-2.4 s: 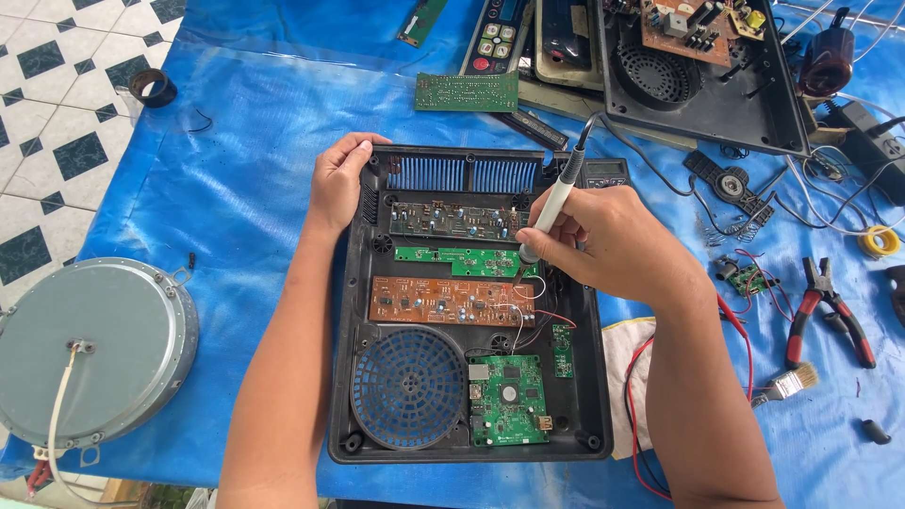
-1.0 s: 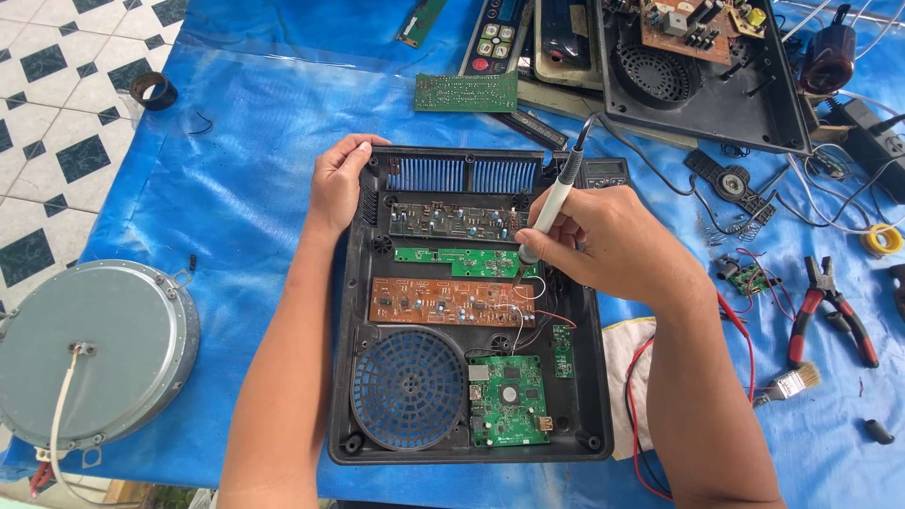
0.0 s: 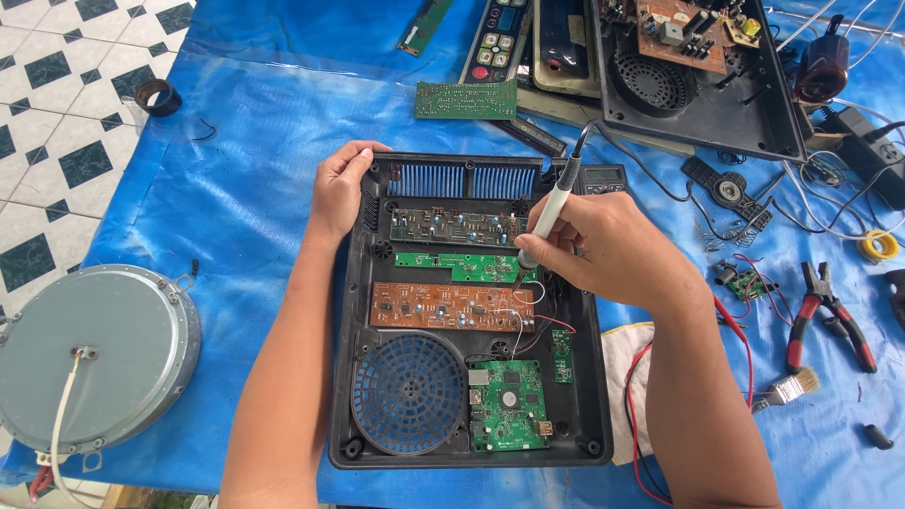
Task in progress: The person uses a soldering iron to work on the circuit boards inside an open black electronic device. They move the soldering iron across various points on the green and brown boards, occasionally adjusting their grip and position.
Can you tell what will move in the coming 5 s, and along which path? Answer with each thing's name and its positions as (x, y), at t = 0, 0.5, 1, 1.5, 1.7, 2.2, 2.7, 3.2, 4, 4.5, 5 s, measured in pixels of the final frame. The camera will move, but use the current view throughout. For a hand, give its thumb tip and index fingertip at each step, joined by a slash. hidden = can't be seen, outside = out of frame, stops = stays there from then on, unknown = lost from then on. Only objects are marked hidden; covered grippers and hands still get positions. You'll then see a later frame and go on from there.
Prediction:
white-handled soldering iron: (552, 212) (552, 209) (553, 209) (551, 212) (551, 212) (541, 220) (529, 229) stops
right hand: (531, 241)/(525, 229) (532, 241)/(529, 227) (532, 242)/(531, 227) (530, 241)/(528, 227) (532, 243)/(525, 231) (518, 253)/(507, 242) (510, 266)/(499, 251) stops

